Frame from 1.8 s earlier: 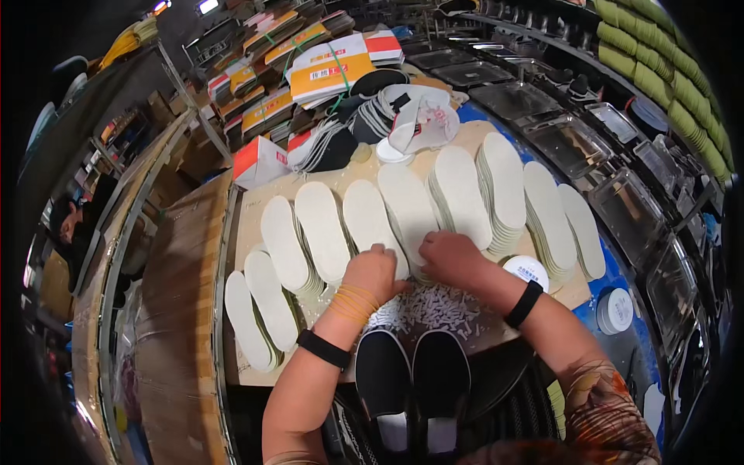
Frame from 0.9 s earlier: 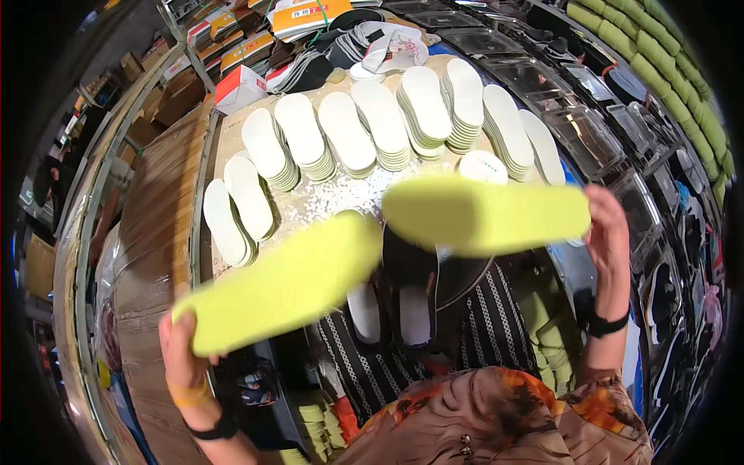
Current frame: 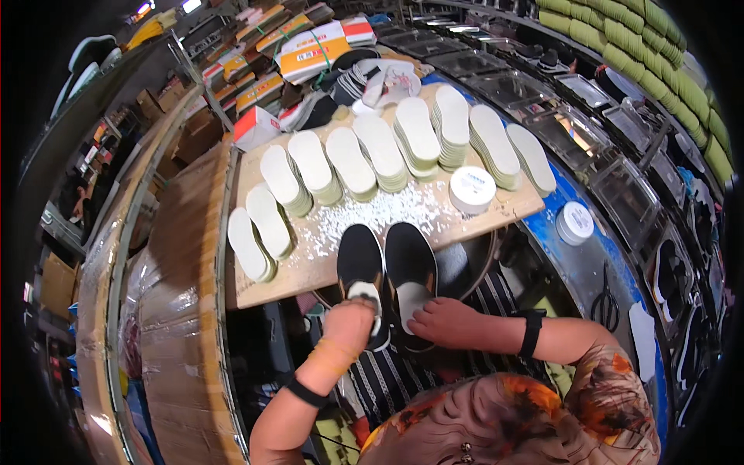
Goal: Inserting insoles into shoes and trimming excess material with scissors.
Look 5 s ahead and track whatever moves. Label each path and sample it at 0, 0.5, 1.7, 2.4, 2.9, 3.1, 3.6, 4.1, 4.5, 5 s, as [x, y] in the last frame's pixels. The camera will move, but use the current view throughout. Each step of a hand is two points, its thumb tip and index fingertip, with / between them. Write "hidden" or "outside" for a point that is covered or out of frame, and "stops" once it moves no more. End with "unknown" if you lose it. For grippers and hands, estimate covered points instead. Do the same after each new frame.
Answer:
pair of black slip-on shoes: [387, 279] [390, 280] hidden [169, 212] stops
pair of black shoes with orange soles: hidden hidden [654, 234] [661, 242] [492, 222] [390, 269] [406, 269] [385, 274] [365, 321] [369, 325]
black scissors: [604, 302] [604, 302] [604, 302] [604, 302] [604, 302] [604, 302] [601, 300] [605, 300] [492, 298] [463, 318]
left hand: [364, 320]/[365, 314] [375, 338]/[376, 319] [300, 232]/[301, 240] [424, 311]/[418, 310] [428, 305]/[423, 281] [359, 300]/[342, 288] [391, 294]/[370, 302] [372, 299]/[361, 307] [339, 357]/[333, 344] [345, 360]/[340, 354]
right hand: [428, 336]/[418, 325] [426, 341]/[426, 334] [530, 283]/[527, 278] [657, 263]/[660, 260] [514, 324]/[525, 318] [400, 350]/[395, 335] [605, 309]/[609, 303] [613, 315]/[624, 294] [489, 318]/[482, 285] [465, 337]/[457, 310]

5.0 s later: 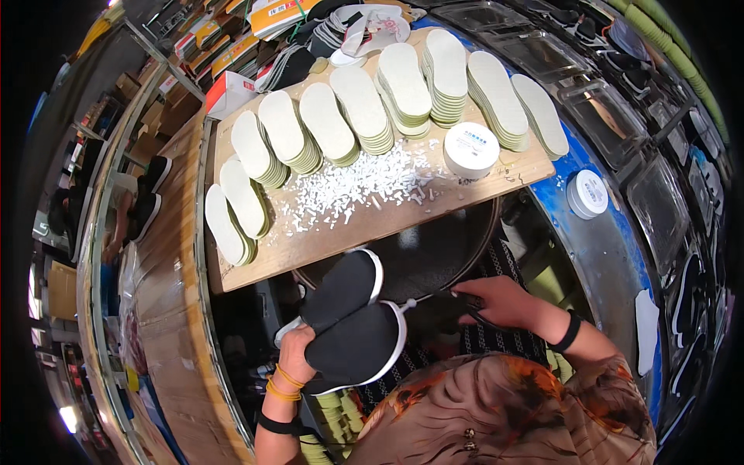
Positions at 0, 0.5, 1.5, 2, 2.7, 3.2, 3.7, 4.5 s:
pair of black shoes with orange soles: [346, 323] [317, 303] [308, 313] outside hidden hidden hidden hidden
black scissors: [459, 300] [446, 306] [390, 330] [417, 276] [427, 277] [695, 293] [648, 322] [350, 370]
pair of black shoes with dark soles: hidden hidden hidden hidden hidden [685, 270] [680, 256] [372, 256]
left hand: [330, 346]/[325, 339] [311, 311]/[319, 297] [350, 284]/[346, 265] outside [313, 356]/[310, 343] [431, 292]/[423, 287] [438, 289]/[426, 281] [340, 293]/[347, 276]
right hand: [461, 322]/[453, 289] [457, 325]/[452, 294] [414, 348]/[401, 313] [418, 286]/[404, 272] [442, 311]/[427, 274] [693, 310]/[708, 295] [671, 282]/[686, 256] [400, 351]/[352, 337]

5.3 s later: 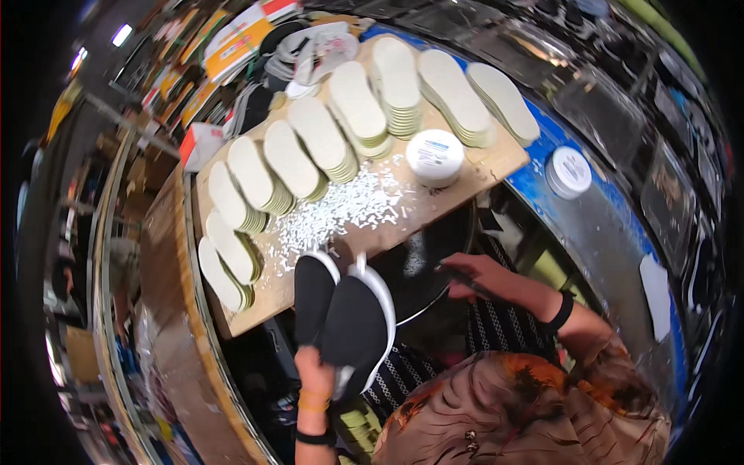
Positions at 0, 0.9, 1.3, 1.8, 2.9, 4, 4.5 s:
black scissors: [463, 279] [440, 318] [422, 333] [406, 332] [431, 280] hidden [699, 242]
pair of black shoes with dark soles: [343, 320] [352, 349] [305, 338] [304, 340] [243, 409] hidden hidden
left hand: [330, 347]/[323, 352] [325, 366]/[324, 357] [344, 357]/[344, 345] [361, 357]/[367, 345] [287, 395]/[291, 403] [384, 312]/[371, 294] [418, 307]/[403, 307]
right hand: [452, 282]/[444, 265] [454, 344]/[440, 307] [441, 351]/[432, 319] [427, 353]/[416, 320] [439, 302]/[421, 288] [497, 298]/[487, 259] [696, 266]/[711, 242]

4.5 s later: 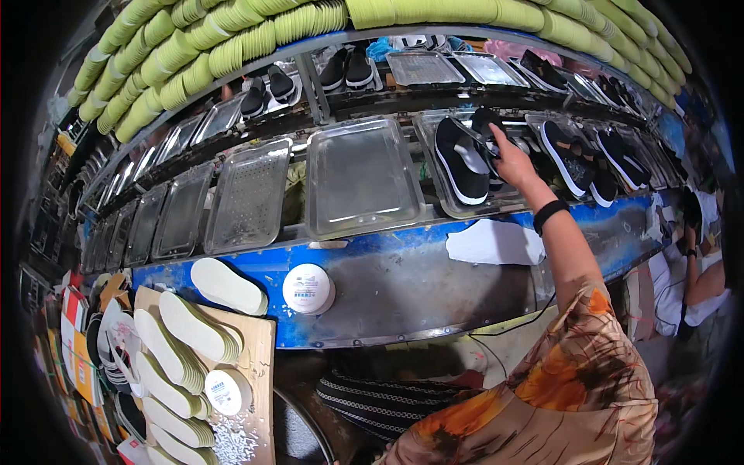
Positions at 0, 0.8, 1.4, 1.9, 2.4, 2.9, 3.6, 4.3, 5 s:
black scissors: [482, 144] [437, 97] outside [311, 454] [313, 462] [321, 460] outside outside outside
pair of black shoes with dark soles: [477, 157] [423, 178] outside outside outside outside outside outside outside
left hand: [339, 463]/outside outside outside outside outside outside outside outside outside
right hand: [503, 161]/[493, 125] [449, 147]/[433, 92] outside outside/[316, 453] outside/[308, 455] outside/[318, 454] outside outside outside

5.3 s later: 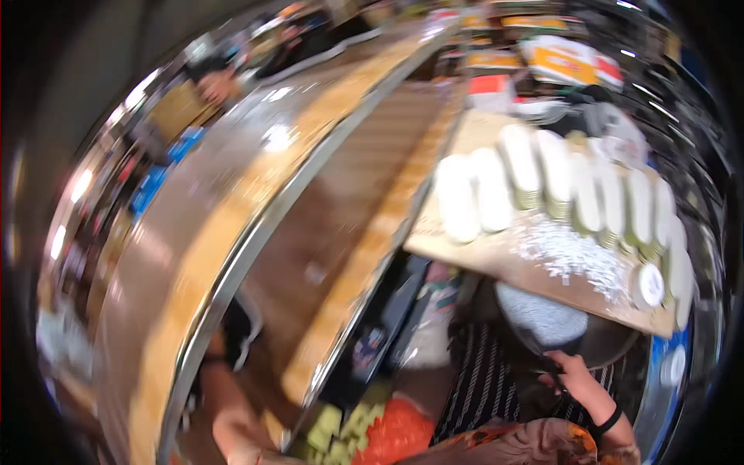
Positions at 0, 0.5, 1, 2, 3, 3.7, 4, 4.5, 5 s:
black scissors: [546, 363] [587, 364] hidden hidden [634, 354] [616, 331] [601, 341] [600, 345] [647, 404]
pair of black shoes with dark soles: [236, 328] hidden hidden [225, 317] stops
pair of black shoes with white-rimmed soles: hidden hidden hidden hidden [565, 309] [451, 336] [461, 353] [495, 374] [534, 310]
left hand: [220, 329]/[209, 318] [350, 223]/[338, 219] [576, 368]/[574, 353] [593, 365]/[596, 351] [539, 331]/[522, 326] [426, 358]/[429, 351] [420, 368]/[425, 360] [458, 351]/[461, 343] [524, 314]/[523, 307]
right hand: [541, 380]/[548, 358] [564, 384]/[568, 363] unknown

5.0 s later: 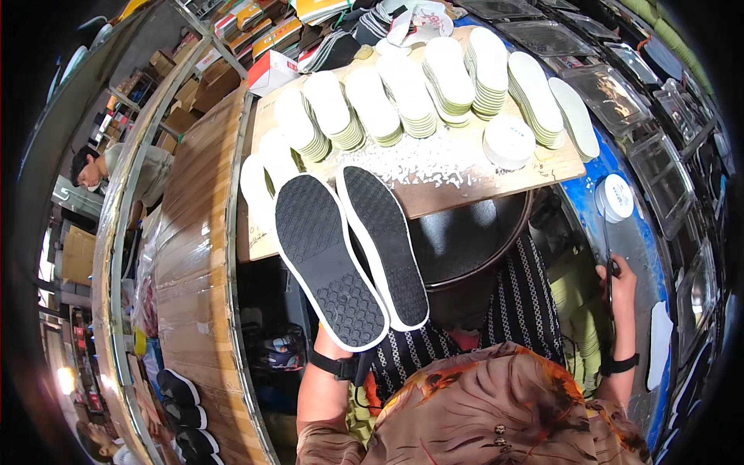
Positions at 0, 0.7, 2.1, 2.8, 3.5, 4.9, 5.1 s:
black scissors: [609, 265] [642, 304] [642, 304] [642, 304] [642, 304] [642, 304] hidden
pair of black shoes with white-rimmed soles: [352, 256] [379, 246] [417, 226] stops
white and green insole: [449, 72] [449, 72] [448, 56] [304, 299] [380, 259] [390, 278] [385, 247]
white and green insole: [488, 58] [488, 58] [493, 48] [555, 242] [448, 261] [439, 271] [432, 265]
left hand: [358, 260]/[361, 251] [377, 267]/[379, 261] [465, 96]/[457, 85] [222, 322]/[242, 320] [387, 315]/[396, 290] [423, 255]/[398, 252] [414, 254]/[406, 238]
right hand: [604, 270]/[611, 260] [578, 264]/[587, 236] [497, 92]/[496, 91] [645, 222]/[633, 205] [462, 302]/[453, 291] [440, 281]/[429, 267] [462, 266]/[455, 253]

